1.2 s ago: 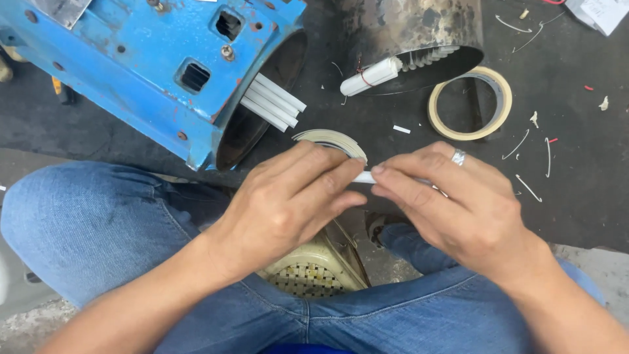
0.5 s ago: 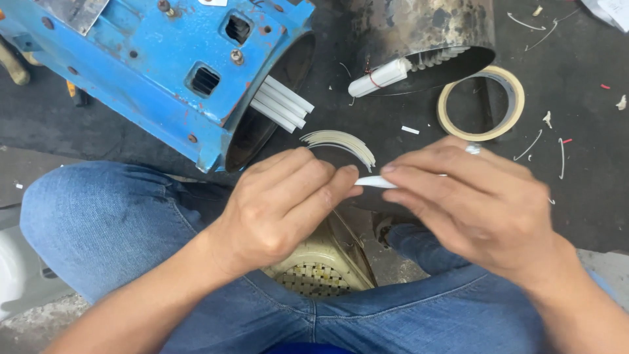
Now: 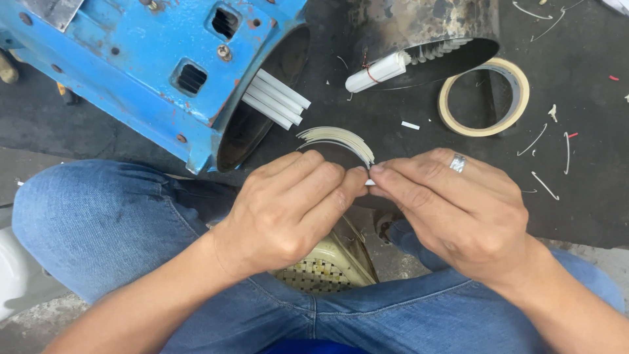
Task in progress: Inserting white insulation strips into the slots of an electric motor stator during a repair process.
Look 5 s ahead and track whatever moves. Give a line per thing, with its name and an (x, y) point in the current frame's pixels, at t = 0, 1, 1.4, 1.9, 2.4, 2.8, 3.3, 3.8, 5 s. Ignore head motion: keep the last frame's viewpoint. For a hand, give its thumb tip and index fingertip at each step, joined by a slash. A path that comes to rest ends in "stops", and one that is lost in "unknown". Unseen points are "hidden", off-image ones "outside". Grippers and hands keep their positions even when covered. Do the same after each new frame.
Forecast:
white insulation strip: (370, 182) (373, 179) (377, 179) (371, 181) (370, 163) (368, 175) (380, 172) (309, 113) hidden
left hand: (362, 177)/(355, 177) (360, 180)/(358, 171) (367, 186)/(363, 164) (353, 177)/(351, 165) (359, 176)/(353, 136) (355, 173)/(355, 162) (344, 173)/(342, 166) (362, 232)/(349, 227) (355, 217)/(336, 211)
right hand: (369, 180)/(377, 172) (375, 180)/(381, 169) (385, 180)/(385, 172) (377, 185)/(378, 170) (381, 170)/(384, 150) (364, 178)/(368, 162) (392, 187)/(383, 166) (324, 127)/(341, 129) (348, 139)/(365, 135)

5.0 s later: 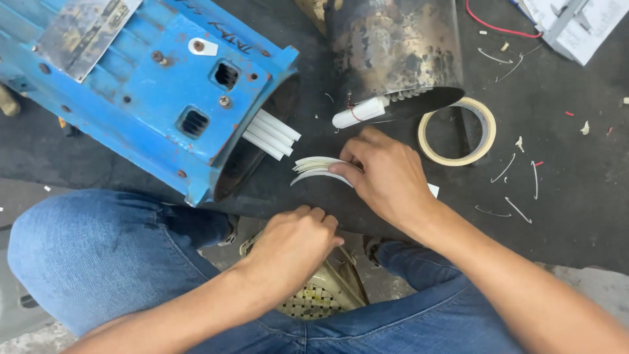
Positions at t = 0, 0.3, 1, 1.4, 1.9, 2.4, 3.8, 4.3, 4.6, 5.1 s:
white insulation strip: (324, 160) (324, 158) (343, 214) (365, 197) (352, 206) (359, 216) (348, 217) (357, 223) (353, 223) (352, 223)
left hand: (340, 242)/(323, 237) (317, 217)/(308, 207) (322, 210)/(328, 205) (337, 205)/(337, 187) (345, 212)/(344, 215) (343, 214)/(347, 212) (343, 214)/(339, 227) (348, 222)/(339, 232) (349, 223)/(347, 233) (349, 228)/(352, 228)
right hand: (332, 169)/(347, 165) (338, 157)/(344, 159) (337, 224)/(329, 200) (342, 210)/(342, 186) (349, 207)/(345, 206) (350, 224)/(346, 212) (343, 223)/(350, 227) (366, 232)/(355, 227) (355, 229)/(353, 230) (361, 231)/(354, 228)

